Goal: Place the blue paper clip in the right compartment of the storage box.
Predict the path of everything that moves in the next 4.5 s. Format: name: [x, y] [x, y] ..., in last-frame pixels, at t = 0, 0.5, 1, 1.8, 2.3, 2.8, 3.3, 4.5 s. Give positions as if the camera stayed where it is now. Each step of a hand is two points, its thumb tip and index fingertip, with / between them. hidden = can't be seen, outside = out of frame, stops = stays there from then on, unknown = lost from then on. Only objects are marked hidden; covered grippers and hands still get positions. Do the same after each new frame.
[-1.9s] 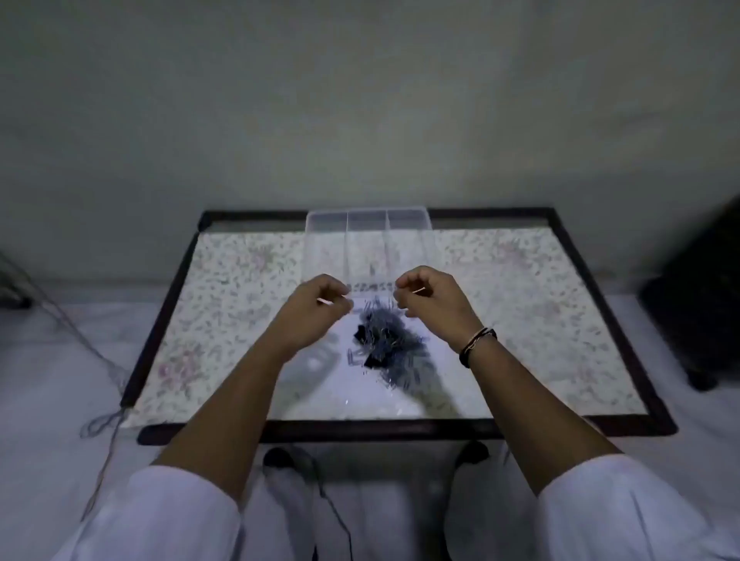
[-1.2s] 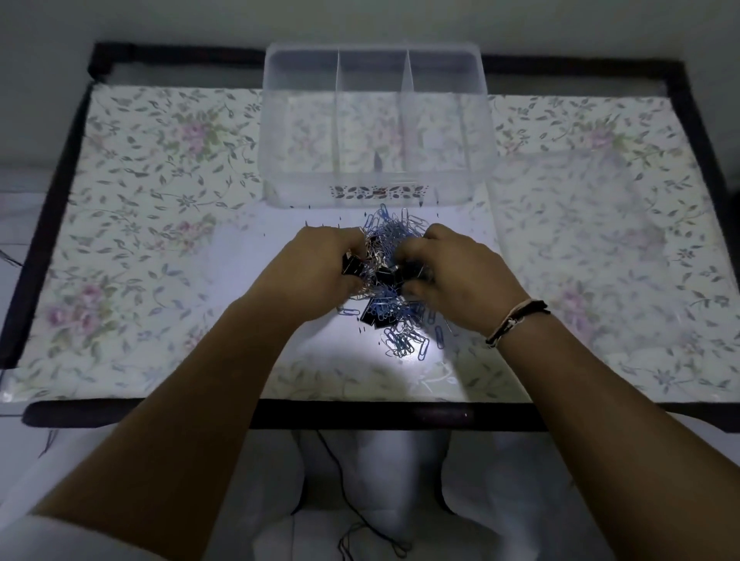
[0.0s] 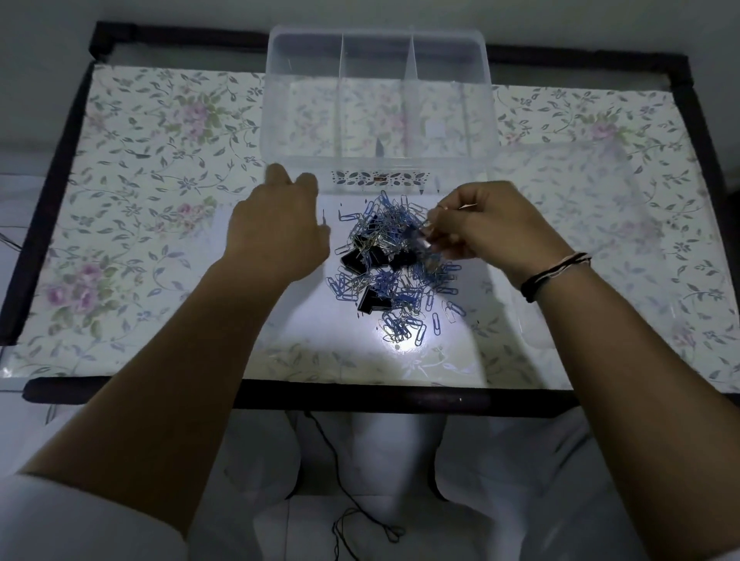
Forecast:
black binder clip: [318, 224] [299, 222] stops
black binder clip: [445, 222] [479, 233] stops
black binder clip: hidden hidden [405, 257] [477, 211] [469, 204] stops
black binder clip: [354, 261] [354, 251] [355, 242] [351, 250] [346, 251] [338, 253] [316, 228] hidden
black binder clip: [373, 301] [373, 301] [373, 301] [373, 301] [373, 301] [374, 298] [377, 283] [365, 313]
left hand: [333, 230]/[316, 202] [356, 259]/[349, 237] [351, 250]/[345, 242] [350, 257]/[338, 240] [336, 255]/[339, 240] [338, 262]/[335, 245] [310, 244]/[320, 221] [345, 241]/[333, 227]
right hand: [440, 214]/[440, 224] [390, 251]/[418, 237] [418, 259]/[411, 239] [447, 224]/[452, 219] [484, 207]/[475, 190] [378, 303]/[388, 285] [374, 282]/[383, 264] [452, 224]/[455, 196]

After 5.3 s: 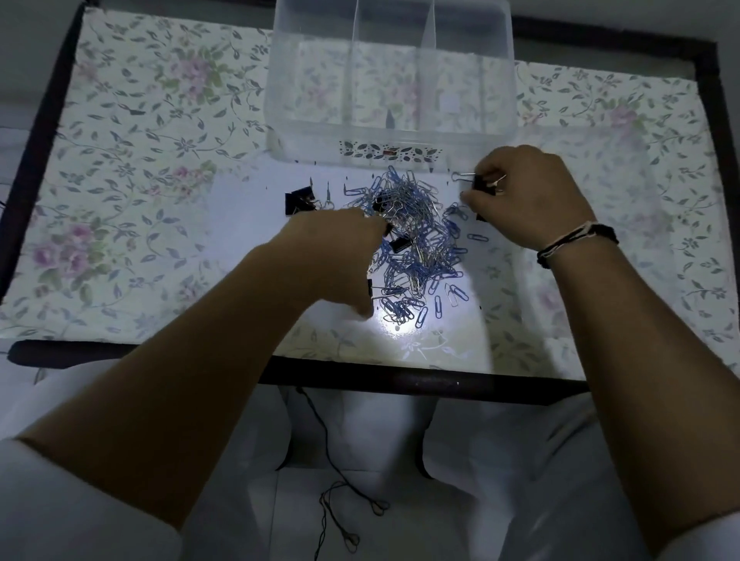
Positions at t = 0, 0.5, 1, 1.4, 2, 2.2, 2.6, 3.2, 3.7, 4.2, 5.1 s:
black binder clip: [369, 288] [344, 240] [312, 222] [320, 223] [340, 179] [344, 183] [337, 194] hidden hidden hidden [286, 237]
black binder clip: [400, 243] [402, 238] [413, 240] [444, 221] [469, 199] hidden hidden hidden hidden hidden hidden
black binder clip: hidden [373, 227] [373, 227] [373, 227] [373, 227] [373, 227] [373, 227] [390, 223] [401, 221] [430, 229] [464, 207]
black binder clip: hidden hidden [380, 202] [380, 202] [380, 202] [380, 202] [380, 202] hidden hidden [357, 209] [390, 218]
left hand: [376, 308]/[372, 249] [346, 262]/[339, 232] [305, 221]/[314, 200] [300, 214]/[313, 217] [338, 198]/[351, 189] [351, 205]/[359, 196] [345, 211]/[349, 202] [387, 233]/[367, 210] [353, 222]/[360, 208] [354, 229]/[357, 192] [392, 222]/[377, 205]
right hand: [462, 190]/[475, 175] [395, 244]/[413, 233] [398, 260]/[412, 227] [427, 235]/[427, 232] [449, 211]/[463, 182] [383, 218]/[388, 207] [406, 216]/[400, 218] [403, 228]/[393, 201] [392, 228]/[396, 218] [403, 208]/[402, 171] [470, 200]/[466, 192]

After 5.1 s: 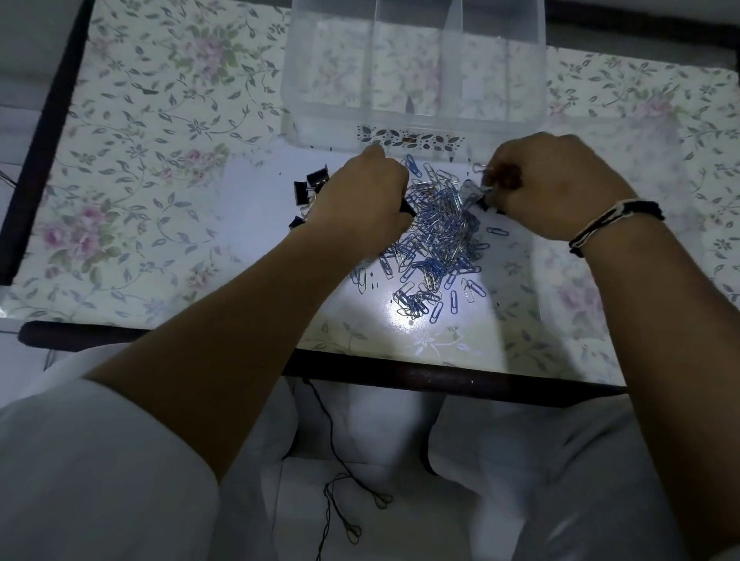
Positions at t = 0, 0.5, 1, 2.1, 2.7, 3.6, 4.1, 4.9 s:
black binder clip: [486, 199] hidden hidden [509, 196] stops
black binder clip: [407, 208] hidden hidden [369, 198] stops
bunch of blue paper clips: hidden [436, 215] [426, 218] [517, 60] [490, 104] [490, 104] hidden hidden
bunch of blue paper clips: hidden hidden hidden hidden [429, 217] [424, 214] [537, 45] [495, 98]
left hand: [410, 213]/[394, 195] [383, 208]/[352, 162] [408, 219]/[413, 207] [518, 55]/[511, 32] [388, 262]/[386, 216] [391, 200]/[398, 205] [465, 61]/[473, 51] [400, 272]/[402, 213]
right hand: [493, 192]/[489, 183] [443, 238]/[452, 199] [438, 227]/[442, 211] [528, 61]/[522, 56] [420, 272]/[461, 228] [457, 207]/[444, 201] [533, 64]/[536, 56] [435, 283]/[463, 230]

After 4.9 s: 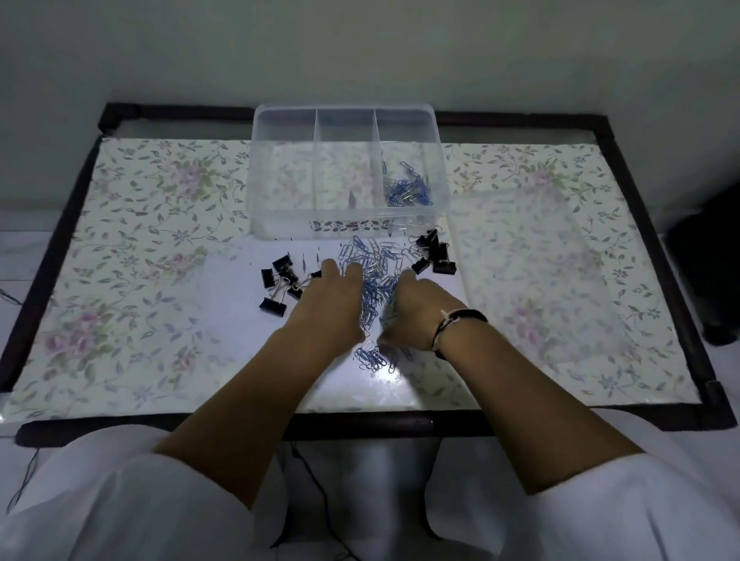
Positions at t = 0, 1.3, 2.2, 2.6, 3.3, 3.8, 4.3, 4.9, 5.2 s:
bunch of blue paper clips: [377, 291] [387, 224] [406, 190] [406, 190] hidden hidden hidden hidden hidden
bunch of blue paper clips: hidden hidden [376, 277] [370, 268] [389, 199] [405, 189] stops
bunch of blue paper clips: hidden hidden hidden hidden hidden hidden [361, 267] [366, 284] [375, 270]
left hand: [358, 332]/[352, 283] [362, 241]/[363, 227] [371, 309]/[357, 262] [361, 280]/[362, 263] [370, 214]/[369, 208] [382, 198]/[392, 186] [345, 287]/[343, 271] [359, 288]/[352, 274] [350, 280]/[348, 279]
right hand: [386, 337]/[406, 290] [413, 217]/[410, 215] [391, 298]/[392, 276] [378, 271]/[370, 261] [399, 197]/[392, 194] [439, 176]/[430, 176] [385, 280]/[368, 261] [378, 285]/[366, 284] [391, 270]/[387, 274]

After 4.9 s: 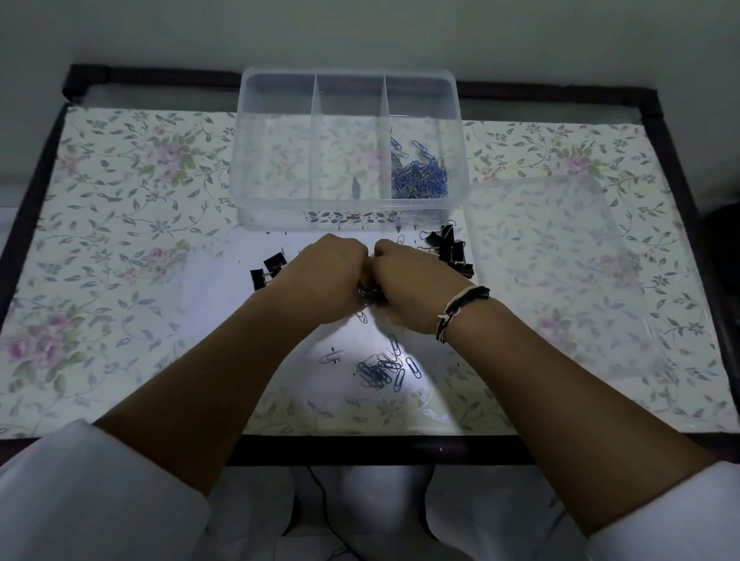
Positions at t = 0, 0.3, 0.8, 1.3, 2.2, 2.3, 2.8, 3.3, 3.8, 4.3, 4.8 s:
black binder clip: [426, 284] [426, 284] [426, 284] [426, 284] [426, 284] [426, 284] [426, 284] [426, 284] [426, 284] [426, 284] [430, 300]
bunch of blue paper clips: [370, 289] [381, 274] [430, 151] [419, 180] hidden hidden hidden hidden hidden hidden hidden
bunch of blue paper clips: hidden hidden hidden [388, 302] [376, 292] [380, 284] [420, 171] [418, 180] hidden hidden hidden
left hand: [362, 293]/[354, 278] [352, 285]/[350, 283] [408, 176]/[411, 170] [374, 332]/[351, 295] [353, 289]/[348, 292] [354, 290]/[349, 293] [421, 181]/[411, 170] [396, 310]/[411, 259] [389, 300]/[397, 242] [409, 320]/[436, 257] [405, 294]/[411, 260]
right hand: [384, 292]/[370, 289] [399, 274]/[394, 280] [444, 163]/[438, 159] [434, 312]/[448, 318] [392, 298]/[393, 300] [402, 293]/[400, 297] [453, 163]/[443, 156] [433, 274]/[415, 255] [474, 315]/[451, 295] [476, 328]/[454, 306] [455, 336]/[419, 292]

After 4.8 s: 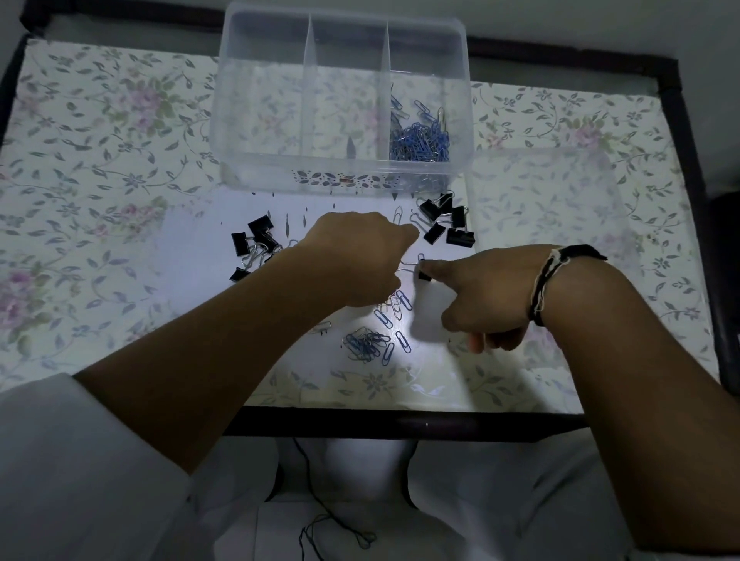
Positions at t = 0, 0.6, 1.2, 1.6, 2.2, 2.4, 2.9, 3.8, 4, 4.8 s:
black binder clip: [424, 271] [443, 282] hidden hidden [463, 275] stops
black binder clip: hidden hidden hidden hidden [338, 300] [348, 293] [324, 271] [275, 262] stops
bunch of blue paper clips: hidden hidden hidden [367, 317] [367, 317] [366, 313] [365, 313] [373, 302] [368, 287] [427, 90]
left hand: [398, 266]/[406, 230] [387, 277]/[440, 239] [331, 255]/[330, 219] [317, 307]/[312, 271] [342, 309]/[324, 275] [332, 293]/[316, 283] [335, 286]/[318, 259] [366, 318]/[363, 281] [354, 290]/[357, 283] [425, 107]/[415, 101]
right hand: [449, 311]/[413, 264] [469, 312]/[429, 271] [417, 244]/[391, 216] [416, 293]/[407, 278] [365, 354]/[385, 276] [360, 346]/[383, 270] [362, 332]/[384, 269] [372, 325]/[372, 274] [373, 289]/[371, 277] [445, 106]/[437, 112]

